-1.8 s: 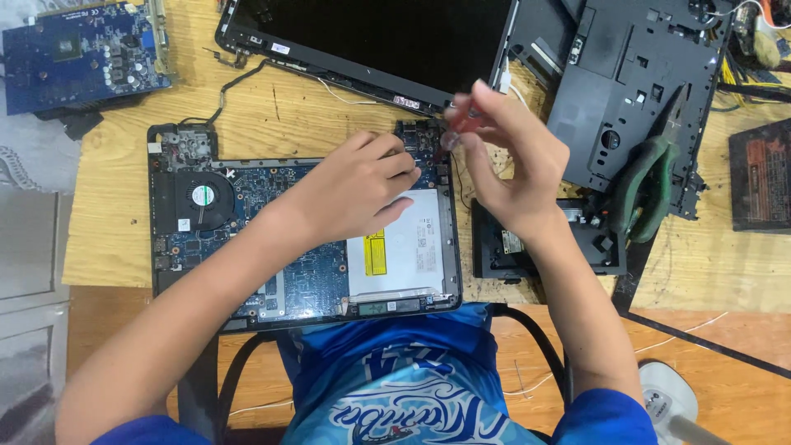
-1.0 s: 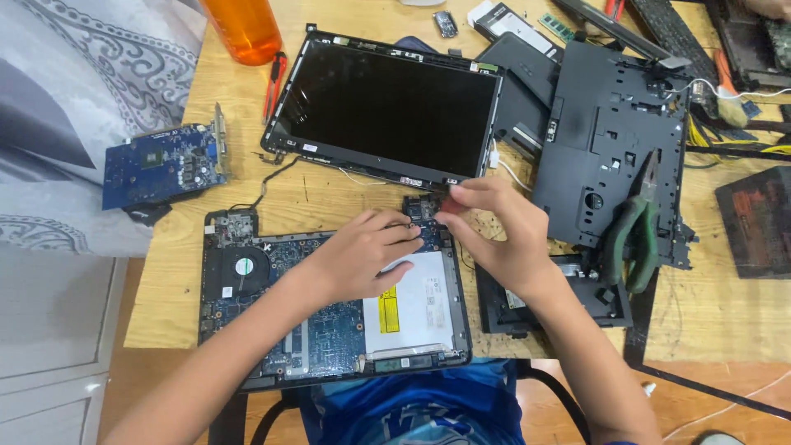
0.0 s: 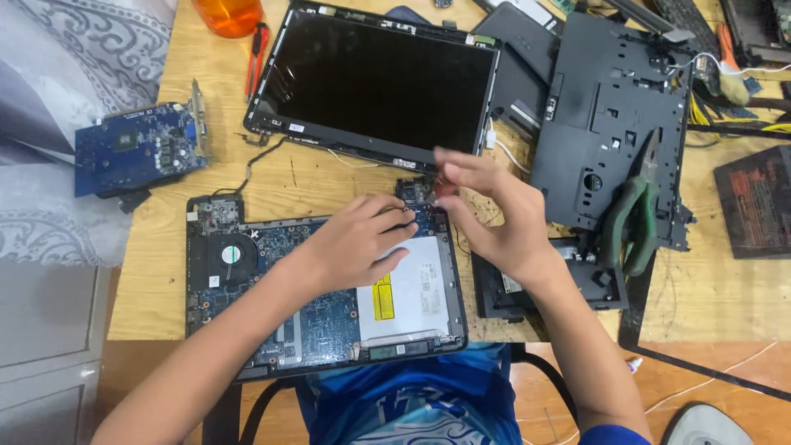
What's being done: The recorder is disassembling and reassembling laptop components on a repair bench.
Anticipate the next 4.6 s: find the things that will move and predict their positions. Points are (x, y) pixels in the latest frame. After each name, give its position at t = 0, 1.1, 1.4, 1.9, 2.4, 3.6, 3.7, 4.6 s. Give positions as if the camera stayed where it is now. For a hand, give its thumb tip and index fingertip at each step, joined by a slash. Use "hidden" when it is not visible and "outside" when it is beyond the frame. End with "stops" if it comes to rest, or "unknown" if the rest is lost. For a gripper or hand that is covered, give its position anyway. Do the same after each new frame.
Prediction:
red-handled screwdriver: (442, 188) (449, 185) (449, 182) (443, 191) (441, 194) (490, 294) (460, 305) (375, 213)
left hand: (405, 254)/(412, 227) (404, 257)/(414, 226) (402, 257)/(415, 223) (402, 256)/(415, 222) (400, 256)/(413, 224) (422, 298)/(421, 279) (409, 297)/(414, 284) (352, 253)/(344, 255)
right hand: (439, 198)/(457, 170) (453, 192)/(457, 160) (458, 189)/(464, 153) (442, 201)/(450, 170) (445, 207)/(456, 174) (509, 302)/(558, 269) (481, 310)/(527, 252) outside/(499, 384)

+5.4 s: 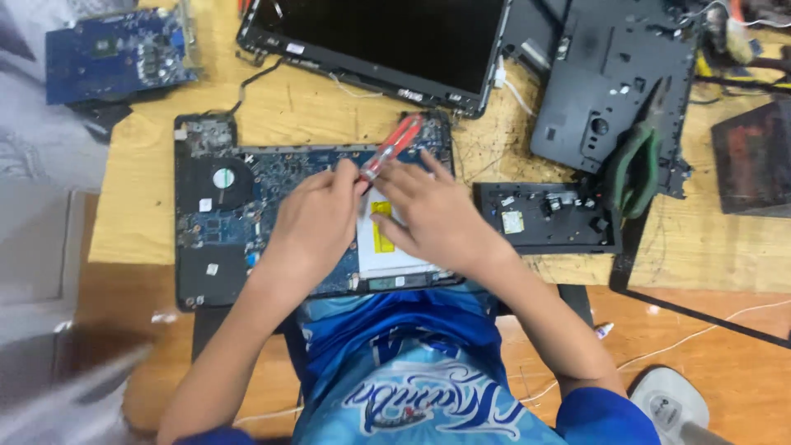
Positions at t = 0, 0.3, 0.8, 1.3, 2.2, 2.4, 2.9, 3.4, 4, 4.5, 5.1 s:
red-handled screwdriver: (386, 152) (367, 150) (342, 164) (409, 183) (601, 211) (587, 208) (561, 202) (562, 215) (561, 220) (565, 219) (593, 204)
left hand: (362, 186)/(349, 185) (339, 184)/(325, 181) (321, 193)/(306, 193) (377, 227)/(372, 223) (493, 270)/(485, 239) (493, 281)/(484, 242) (493, 288)/(482, 244) (487, 278)/(479, 248) (485, 276)/(477, 248) (487, 275)/(479, 247) (499, 254)/(497, 229)
right hand: (378, 216)/(377, 174) (372, 215)/(371, 179) (372, 214)/(360, 193) (400, 237)/(395, 182) (576, 211)/(673, 200) (559, 211)/(654, 197) (541, 205)/(622, 187) (541, 221)/(619, 196) (537, 226)/(610, 200) (539, 225)/(617, 199) (585, 205)/(663, 181)

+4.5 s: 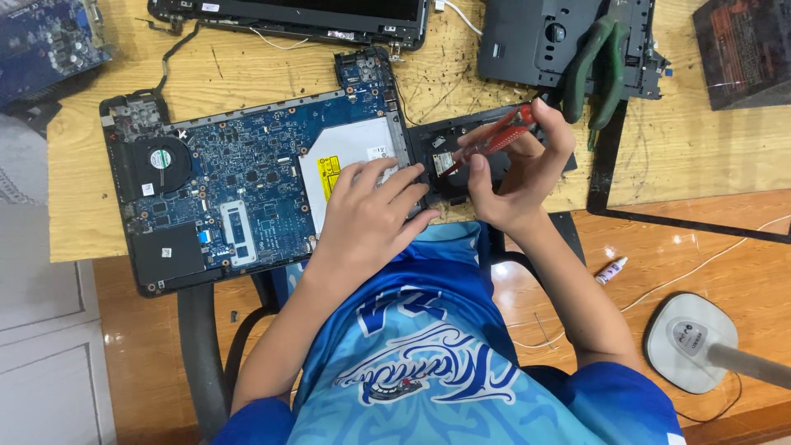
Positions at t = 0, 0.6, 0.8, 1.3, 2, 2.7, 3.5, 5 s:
red-handled screwdriver: (492, 138) (527, 120) (526, 118) (521, 127) (491, 138) (417, 73) (390, 35) (374, 43)
left hand: (431, 216)/(420, 189) (441, 192)/(434, 167) (446, 185)/(439, 168) (430, 179)/(419, 172) (417, 181)/(405, 174) (377, 128)/(361, 124) (356, 121)/(367, 108) (352, 133)/(365, 111)
right hand: (472, 152)/(535, 103) (517, 122)/(594, 80) (520, 120)/(599, 77) (507, 132)/(595, 93) (473, 151)/(550, 115) (416, 90)/(464, 32) (386, 54)/outside (377, 50)/outside

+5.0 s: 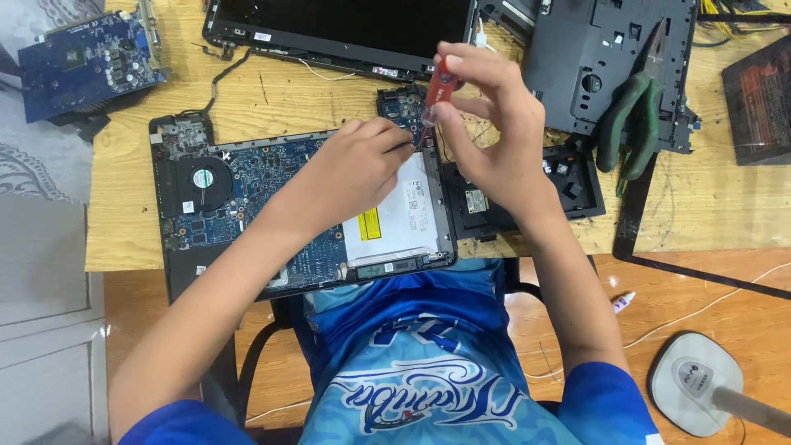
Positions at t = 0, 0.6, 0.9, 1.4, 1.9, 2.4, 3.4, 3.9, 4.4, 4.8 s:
red-handled screwdriver: (435, 99) (431, 103) (435, 101) (436, 111) (437, 99) (440, 115) (452, 99) (542, 146) (563, 188) (538, 192)
left hand: (394, 171)/(408, 150) (392, 174)/(409, 149) (395, 175)/(405, 144) (397, 175)/(404, 143) (393, 176)/(409, 150) (391, 175)/(409, 149) (403, 171)/(407, 143) (461, 206)/(455, 194) (453, 240)/(467, 215) (451, 248)/(461, 221)
right hand: (435, 102)/(453, 61) (431, 111)/(451, 68) (432, 109)/(451, 71) (433, 115)/(452, 81) (439, 104)/(450, 62) (429, 122)/(447, 87) (450, 112)/(477, 64) (528, 152)/(598, 112) (556, 188)/(615, 162) (533, 194)/(585, 167)

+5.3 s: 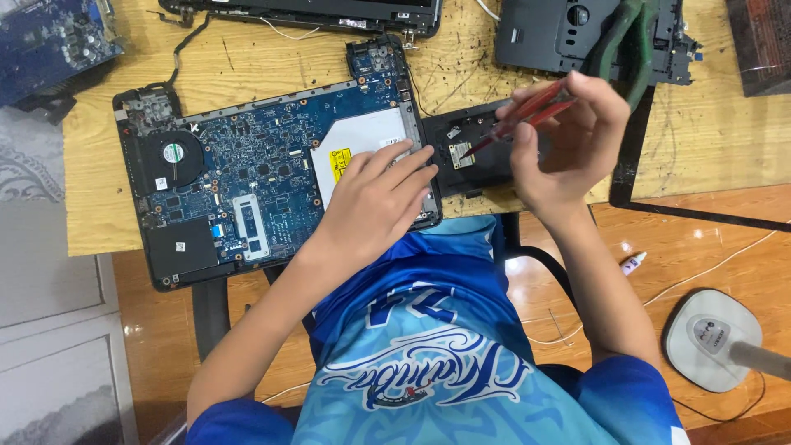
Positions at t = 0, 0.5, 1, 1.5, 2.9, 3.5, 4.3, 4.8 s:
red-handled screwdriver: (519, 119) (514, 115) (516, 118) (527, 110) (588, 94) (649, 88) (693, 84) (656, 88)
black plastic parts tray: (504, 145) (504, 145) (504, 145) (504, 145) (512, 138) (514, 141) (520, 157) (518, 150)
left hand: (421, 198)/(430, 169) (446, 230)/(446, 199) (441, 229)/(439, 206) (439, 228)/(437, 205) (494, 189)/(487, 171) (495, 197)/(494, 187) (493, 212)/(494, 192) (496, 205)/(495, 187)
right hand: (518, 121)/(571, 83) (508, 123)/(556, 87) (512, 123)/(568, 91) (521, 112)/(578, 80) (588, 89)/(648, 55) (642, 95)/(734, 62) (706, 94)/outside (663, 97)/(774, 60)

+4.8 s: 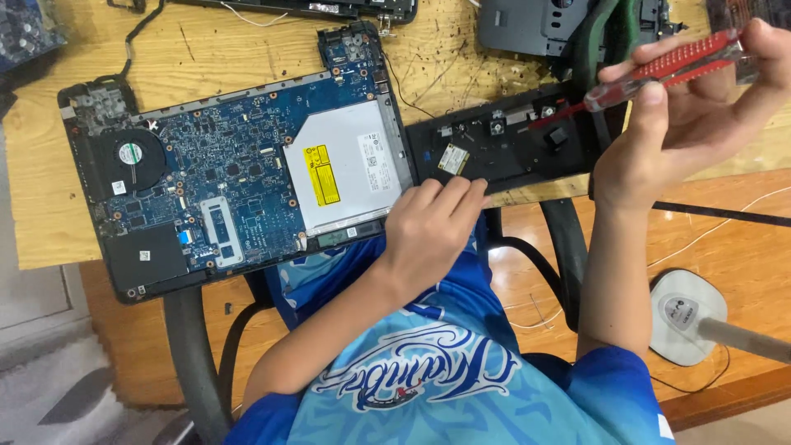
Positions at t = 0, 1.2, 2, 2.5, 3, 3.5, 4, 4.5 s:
red-handled screwdriver: (643, 80) (533, 104) (564, 98) (534, 99) (522, 98) (492, 80) (488, 85) (486, 95)
left hand: (482, 201)/(481, 182) (479, 217)/(468, 171) (451, 165)/(448, 147) (429, 170)/(420, 140) (409, 169)/(408, 132) (398, 151)/(393, 138) (399, 151)/(392, 139) (391, 147)/(383, 142)
right hand: (649, 89)/(761, 52) (533, 103)/(594, 74) (560, 99)/(631, 71) (533, 98)/(591, 70) (527, 96)/(601, 59) (503, 77)/(569, 33) (496, 79)/(559, 38) (490, 93)/(558, 59)

